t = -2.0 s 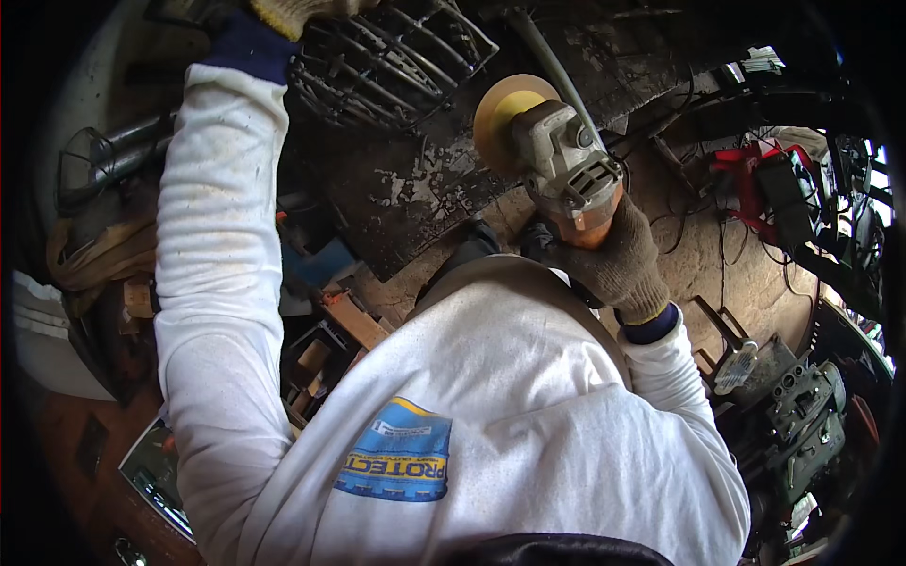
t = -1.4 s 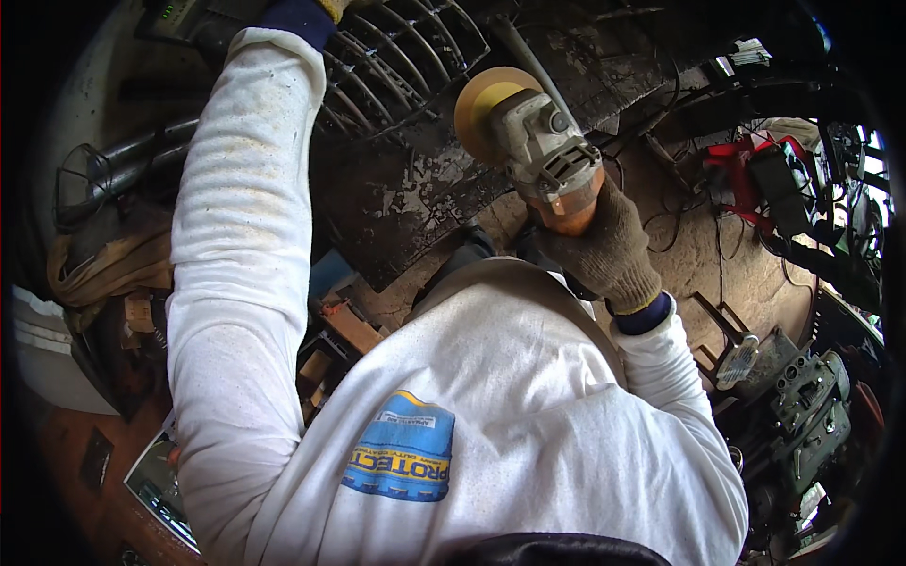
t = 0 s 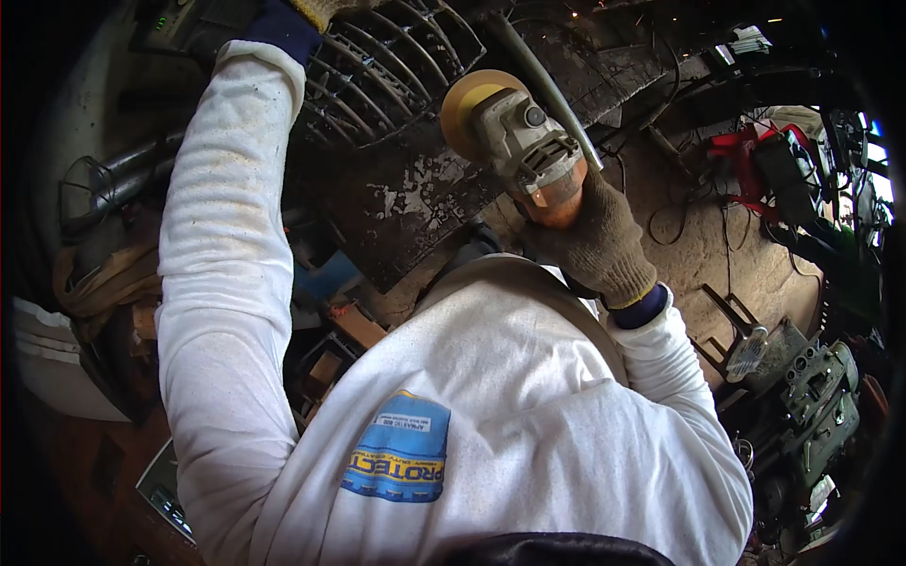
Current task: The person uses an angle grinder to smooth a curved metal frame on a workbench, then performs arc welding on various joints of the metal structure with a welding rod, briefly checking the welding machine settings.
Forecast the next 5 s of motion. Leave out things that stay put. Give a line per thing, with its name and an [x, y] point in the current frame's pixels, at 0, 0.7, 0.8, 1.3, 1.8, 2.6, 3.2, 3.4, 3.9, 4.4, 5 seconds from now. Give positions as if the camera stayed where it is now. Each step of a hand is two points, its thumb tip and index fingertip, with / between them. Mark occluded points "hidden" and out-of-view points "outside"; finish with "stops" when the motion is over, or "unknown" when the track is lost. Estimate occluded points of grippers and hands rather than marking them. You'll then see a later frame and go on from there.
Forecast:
curved metal rod frame: [388, 71] [389, 69] [391, 72] [381, 70] [384, 73] [381, 72] [379, 73] [368, 73] [374, 74] stops

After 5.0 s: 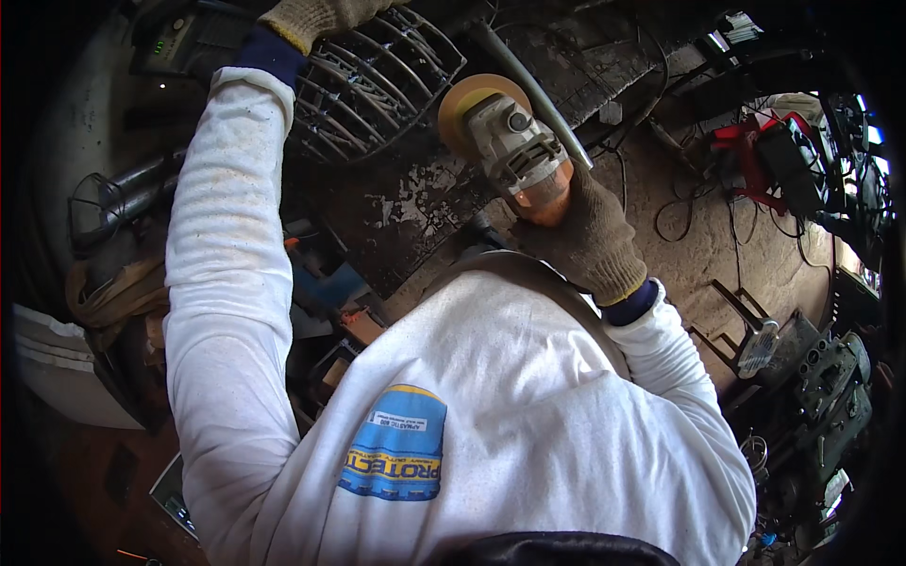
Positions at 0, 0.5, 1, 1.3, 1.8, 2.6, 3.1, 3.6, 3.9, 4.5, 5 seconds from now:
orange angle grinder: [515, 150] [520, 147] [524, 152] [532, 163] [537, 175] [585, 185] [609, 189] [600, 184] [586, 148] [566, 128] [541, 125]
curved metal rod frame: [372, 85] [373, 83] [369, 84] [347, 91] [326, 123] [347, 102] [362, 132] [364, 148] [390, 158] [390, 147] [391, 144]
left hand: outside outside outside [324, 9]/outside [288, 56]/[317, 26] [327, 31]/[306, 44] [310, 62]/[327, 28] [328, 72]/[350, 37] [340, 73]/[370, 37] [361, 45]/[345, 55] [348, 64]/[361, 30]
right hand: [519, 232]/[548, 168] [520, 225]/[551, 163] [524, 230]/[556, 168] [534, 244]/[560, 184] [545, 264]/[557, 191] [574, 266]/[595, 200] [586, 264]/[608, 205] [571, 248]/[603, 188] [565, 218]/[611, 154] [547, 200]/[597, 130] [535, 189]/[578, 119]

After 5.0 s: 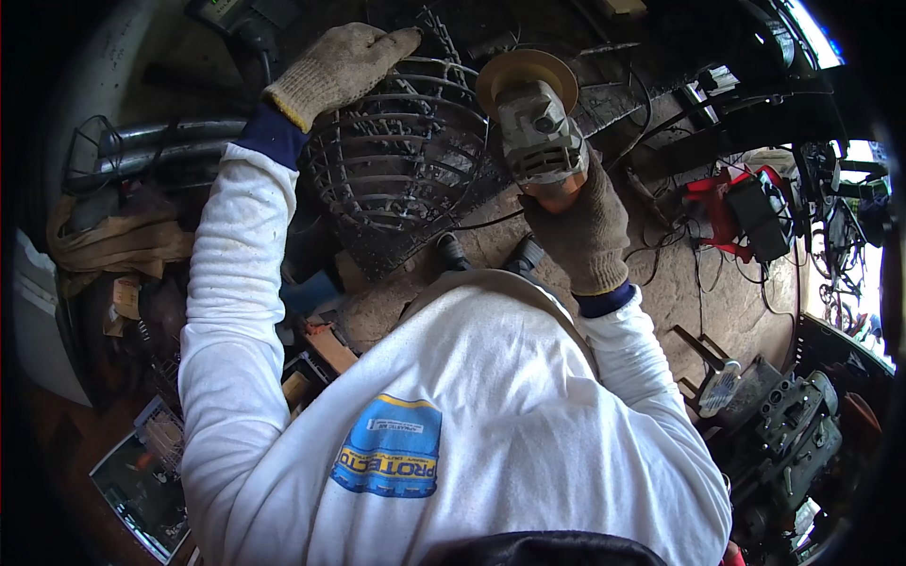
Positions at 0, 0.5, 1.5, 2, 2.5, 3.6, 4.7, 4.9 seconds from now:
orange angle grinder: [539, 139] [534, 139] [533, 133] [532, 134] [542, 129] [569, 134] [565, 170] [548, 178]
curved metal rod frame: [396, 146] [396, 148] [396, 154] [396, 155] [402, 154] [397, 151] [384, 107] [382, 112]
left hand: [376, 64]/[393, 38] [397, 48]/[412, 32] [398, 51]/[395, 42] [426, 36]/[389, 69] [416, 42]/[385, 70] [411, 46]/[393, 66] [404, 35]/[345, 60] [410, 44]/[348, 65]
right hand: [527, 194]/[571, 137] [524, 193]/[572, 133] [519, 187]/[571, 125] [521, 188]/[573, 124] [532, 181]/[582, 122] [543, 185]/[598, 130] [548, 249]/[575, 186] [548, 257]/[569, 187]

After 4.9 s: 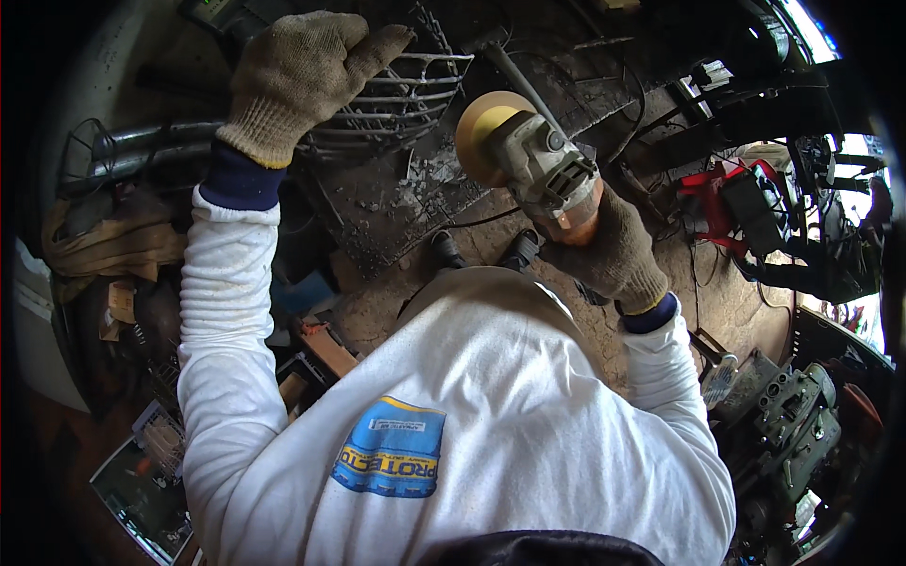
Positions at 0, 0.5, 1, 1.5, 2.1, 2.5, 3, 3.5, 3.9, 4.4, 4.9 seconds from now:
orange angle grinder: [545, 173] [527, 173] [529, 172] [526, 173] [529, 176] [530, 178] [526, 176] [527, 175] [534, 184] [532, 173] [527, 170]
curved metal rod frame: [379, 106] [389, 114] [394, 115] [386, 120] [382, 126] [378, 126] [378, 125] [380, 122] [389, 110] [382, 114] [382, 115]
left hand: [408, 38]/[345, 59] [417, 61]/[342, 83] [423, 62]/[349, 83] [406, 66]/[336, 88] [389, 72]/[344, 83] [376, 73]/[352, 77] [373, 70]/[365, 64] [376, 64]/[357, 71] [377, 45]/[341, 63] [373, 44]/[327, 64] [385, 48]/[332, 68]
right hand: [546, 252]/[567, 181] [538, 255]/[549, 178] [541, 259]/[548, 177] [544, 262]/[545, 182] [556, 272]/[546, 188] [562, 272]/[550, 191] [562, 273]/[548, 190] [561, 271]/[548, 189] [562, 283]/[555, 195] [560, 270]/[553, 186] [557, 265]/[550, 177]

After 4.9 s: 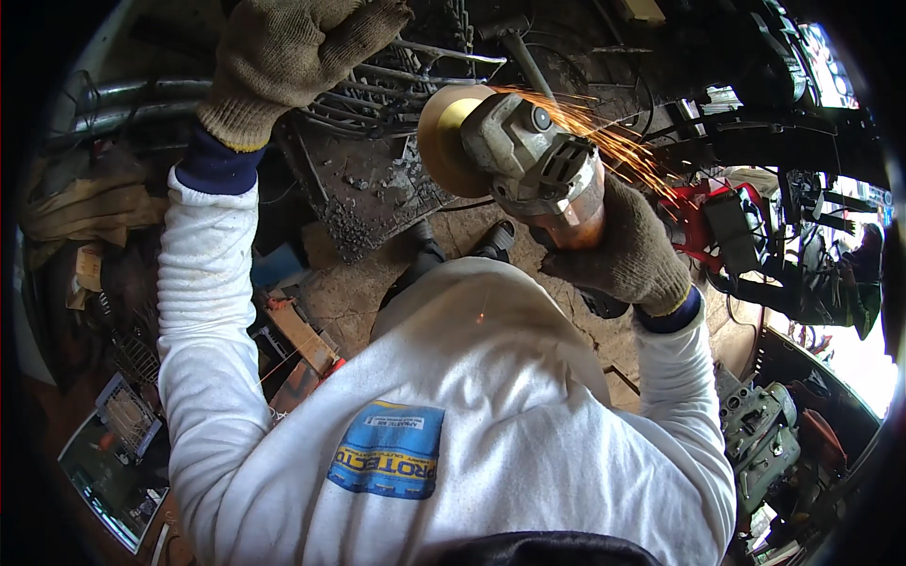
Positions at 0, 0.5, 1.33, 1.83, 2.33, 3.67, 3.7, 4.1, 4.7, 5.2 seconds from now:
orange angle grinder: [531, 166] [534, 165] [619, 207] [630, 198] [645, 192] [608, 10] [603, 8] outside outside [564, 1]
left hand: [406, 16]/[342, 30] [393, 3]/[341, 18] outside/[371, 6] outside outside [622, 157]/[598, 111] [616, 166]/[597, 117] [507, 219]/[497, 178] [459, 191]/[458, 154] [404, 162]/[402, 129]
right hand: [550, 266]/[552, 175] [554, 266]/[554, 180] [597, 272]/[609, 215] [612, 243]/[617, 205] [634, 227]/[635, 189] [595, 28]/[582, 37] [589, 23]/[577, 32] outside/[539, 5] [554, 6]/[572, 21] [612, 36]/[627, 32]

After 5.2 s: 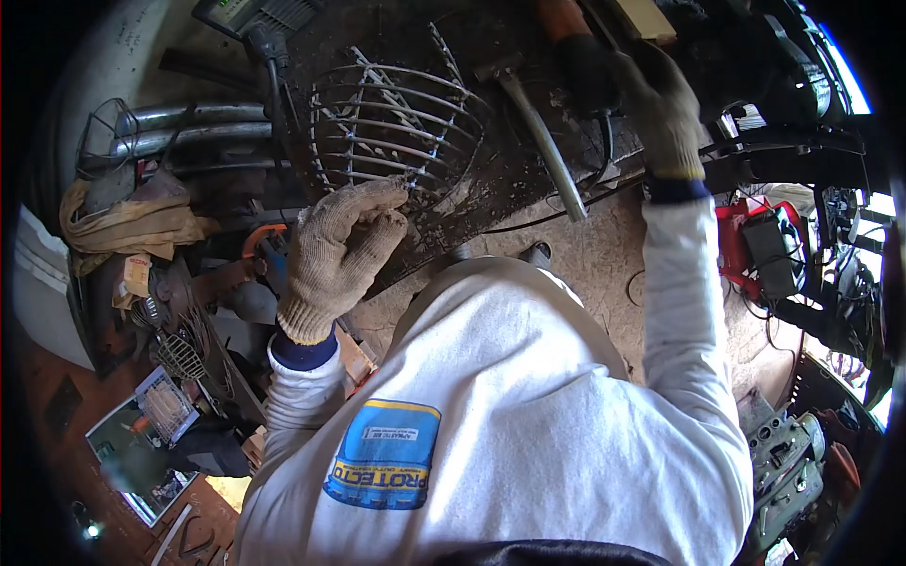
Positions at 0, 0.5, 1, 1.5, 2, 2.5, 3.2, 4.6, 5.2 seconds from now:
left hand: [397, 225]/[395, 194] [278, 85]/[280, 82] outside outside outside outside outside [259, 48]/[270, 39] [265, 166]/[266, 153]
right hand: [614, 65]/[635, 56] [602, 244]/[616, 217] [598, 275]/[609, 257] [612, 284]/[621, 269] [608, 278]/[616, 261] [605, 276]/[613, 262] [602, 281]/[609, 268] [776, 242]/[781, 244] [760, 113]/[766, 125]

